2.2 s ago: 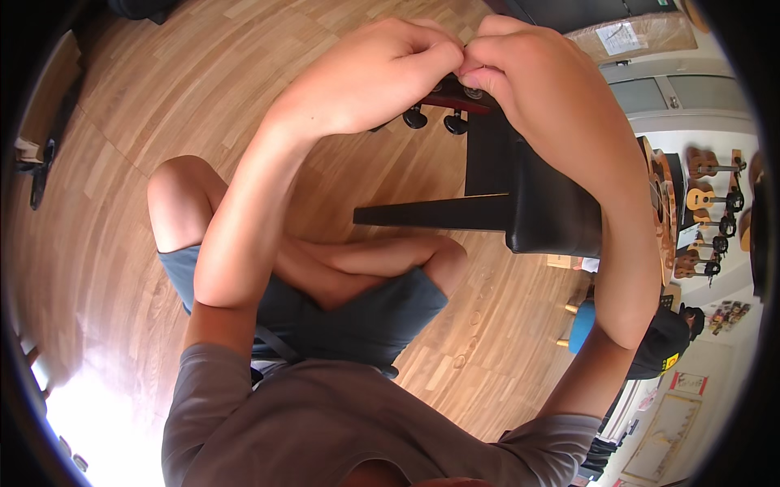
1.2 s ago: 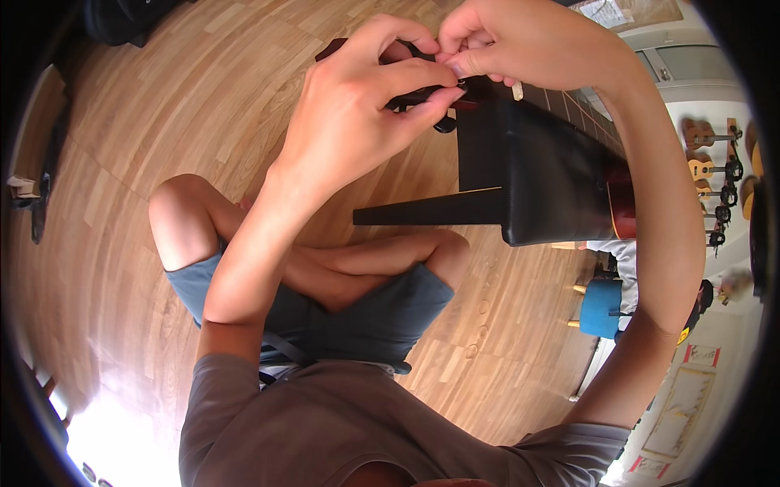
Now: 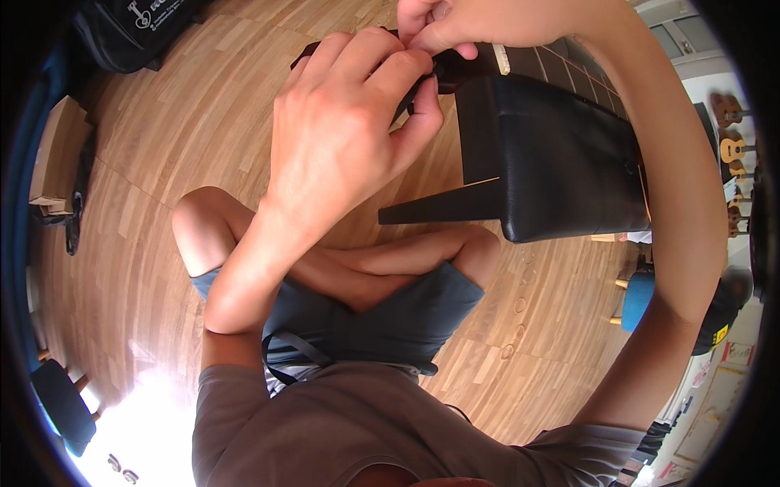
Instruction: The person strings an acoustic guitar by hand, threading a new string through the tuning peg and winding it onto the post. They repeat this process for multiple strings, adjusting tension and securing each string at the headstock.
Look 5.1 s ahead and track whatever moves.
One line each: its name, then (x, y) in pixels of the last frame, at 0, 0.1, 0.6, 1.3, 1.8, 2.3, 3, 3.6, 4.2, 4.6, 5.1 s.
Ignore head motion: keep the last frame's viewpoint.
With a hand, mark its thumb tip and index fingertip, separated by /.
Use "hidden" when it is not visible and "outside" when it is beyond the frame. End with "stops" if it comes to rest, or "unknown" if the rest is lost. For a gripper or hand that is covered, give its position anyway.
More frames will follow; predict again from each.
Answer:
bronze guitar string: (585, 73) (589, 73) (433, 58) (442, 64) (444, 67) (477, 59) (456, 73) (457, 76) (455, 70) stops
left hand: (415, 83)/(422, 65) (422, 83)/(427, 65) (416, 76)/(417, 59) (422, 88)/(418, 64) (422, 85)/(421, 62) (422, 77)/(421, 63) (424, 94)/(417, 64) (422, 88)/(417, 50) (427, 141)/(417, 122) (424, 135)/(410, 116) (419, 136)/(403, 115)
right hand: (419, 43)/(431, 54) (435, 47)/(436, 54) (435, 51)/(438, 47) (458, 58)/(453, 52) (465, 66)/(464, 62) (457, 54)/(482, 52) (488, 59)/(526, 63) (489, 64)/(529, 69) (478, 55)/(516, 60) (488, 57)/(527, 61) (489, 55)/(527, 59)

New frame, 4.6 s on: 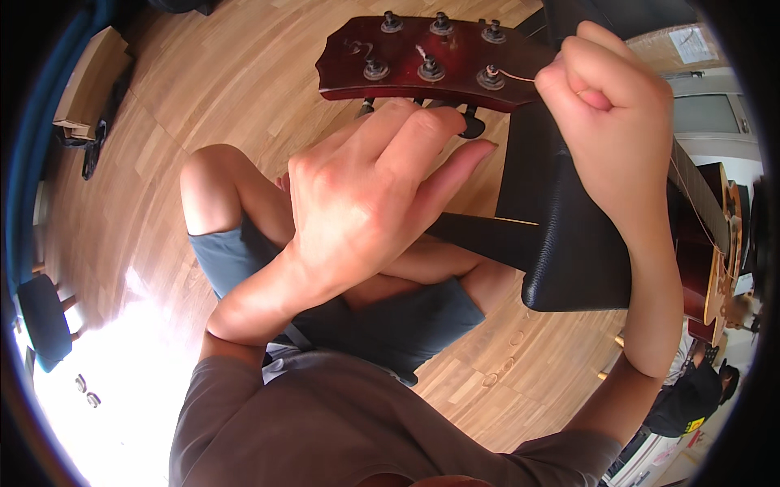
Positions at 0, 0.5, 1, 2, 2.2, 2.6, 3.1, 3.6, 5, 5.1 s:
bronze guitar string: (520, 78) (521, 76) (523, 76) (525, 74) (526, 75) (526, 73) (526, 74) (526, 74) (513, 58) (514, 58)
left hand: (461, 147)/(449, 122) (455, 147)/(441, 118) (462, 139)/(446, 130) (455, 144)/(467, 113) (453, 145)/(463, 115) (458, 138)/(447, 122) (464, 134)/(459, 106) (474, 124)/(482, 60) (498, 133)/(472, 74) (497, 131)/(472, 74)
right hand: (559, 73)/(605, 92) (561, 72)/(606, 91) (561, 71)/(609, 93) (557, 75)/(603, 102) (556, 74)/(598, 98) (553, 72)/(592, 94) (554, 74)/(597, 96) (563, 72)/(609, 86) (517, 26)/(555, 20) (517, 27)/(554, 21)

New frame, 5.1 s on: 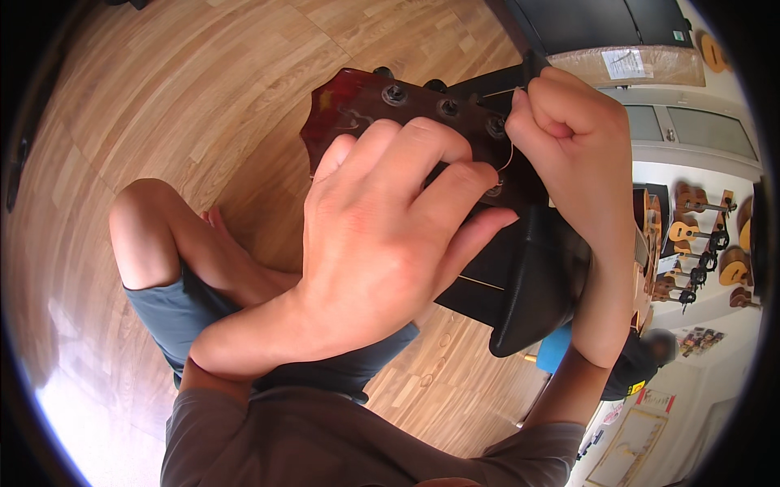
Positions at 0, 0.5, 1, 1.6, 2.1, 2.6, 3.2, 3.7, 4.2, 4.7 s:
bronze guitar string: (511, 159) (519, 179) (515, 192) (511, 192) (509, 178) (515, 180) (518, 183) (516, 186) (518, 189) (521, 191)
left hand: (481, 225)/(477, 181) (481, 226)/(480, 176) (471, 216)/(474, 172) (475, 212)/(489, 161) (483, 197)/(484, 152) (470, 206)/(483, 169) (419, 220)/(467, 218) (431, 219)/(455, 218) (433, 216)/(460, 210) (428, 217)/(468, 213)
right hand: (515, 117)/(555, 126) (540, 145)/(583, 181) (538, 182)/(566, 219) (540, 183)/(572, 223) (536, 177)/(577, 211) (541, 177)/(580, 210) (549, 172)/(586, 206) (544, 174)/(581, 208) (533, 181)/(570, 223) (538, 204)/(574, 245)

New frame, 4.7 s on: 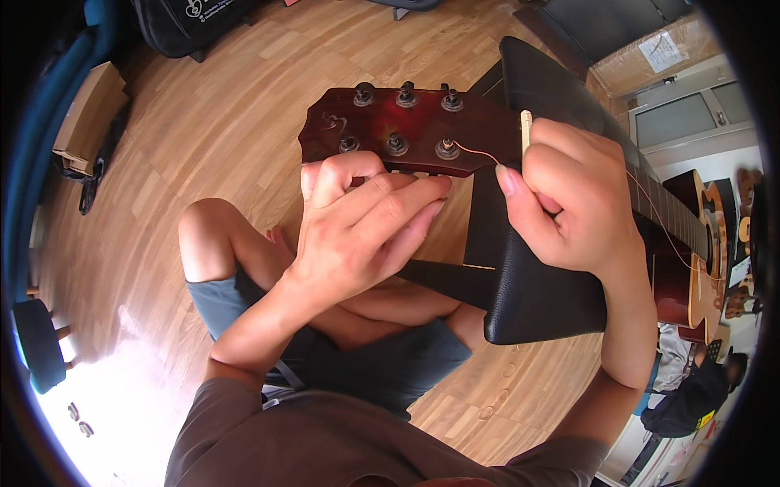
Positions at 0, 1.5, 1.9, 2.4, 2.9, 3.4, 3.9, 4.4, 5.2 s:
left hand: (419, 201)/(438, 184) (417, 190)/(442, 177) (416, 200)/(425, 181) (407, 203)/(434, 188) (430, 191)/(437, 184) (414, 198)/(419, 181) (395, 211)/(437, 181) (418, 202)/(418, 202) (418, 195)/(444, 179)
right hand: (506, 163)/(561, 201) (512, 170)/(557, 197) (513, 180)/(554, 200) (513, 181)/(554, 202) (511, 179)/(554, 201) (512, 180)/(550, 200) (511, 178)/(551, 200) (517, 191)/(541, 198) (512, 180)/(549, 199)

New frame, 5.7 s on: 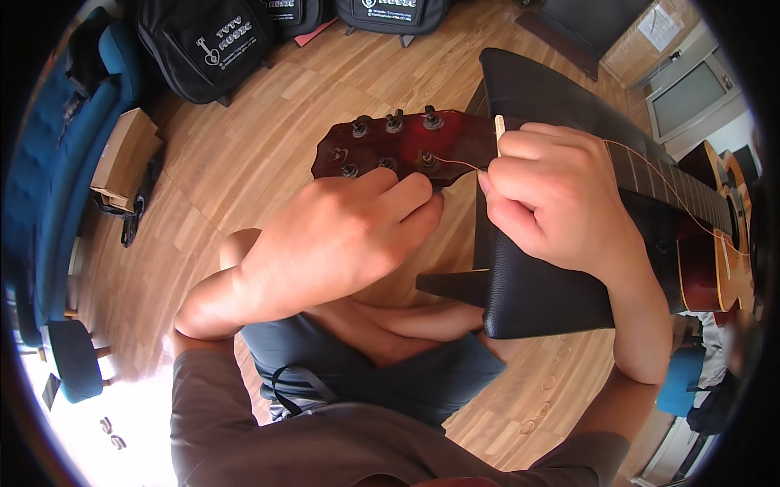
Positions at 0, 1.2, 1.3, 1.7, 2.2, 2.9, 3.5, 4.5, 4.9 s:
left hand: (382, 241)/(424, 201) (394, 238)/(429, 201) (402, 230)/(422, 202) (413, 210)/(431, 196) (403, 221)/(417, 199) (402, 220)/(423, 201) (402, 223)/(430, 202) (406, 222)/(422, 202) (414, 225)/(430, 204)

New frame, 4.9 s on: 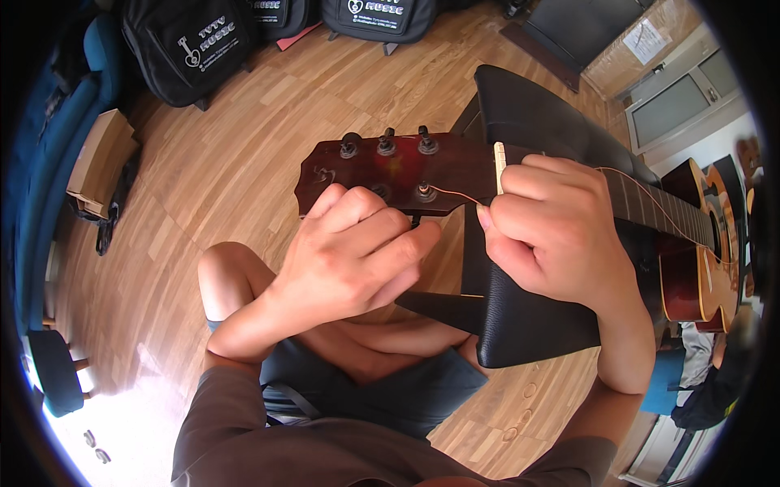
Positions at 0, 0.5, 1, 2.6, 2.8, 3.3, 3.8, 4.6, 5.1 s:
left hand: (403, 252)/(423, 233) (418, 241)/(399, 234) (409, 224)/(412, 215) (387, 264)/(425, 218) (408, 238)/(408, 221) (385, 246)/(433, 224) (407, 239)/(407, 218) (403, 237)/(419, 221) (409, 235)/(403, 222)
right hand: (495, 219)/(529, 231) (495, 221)/(532, 233) (501, 213)/(518, 219) (501, 214)/(522, 224) (496, 210)/(529, 221) unknown

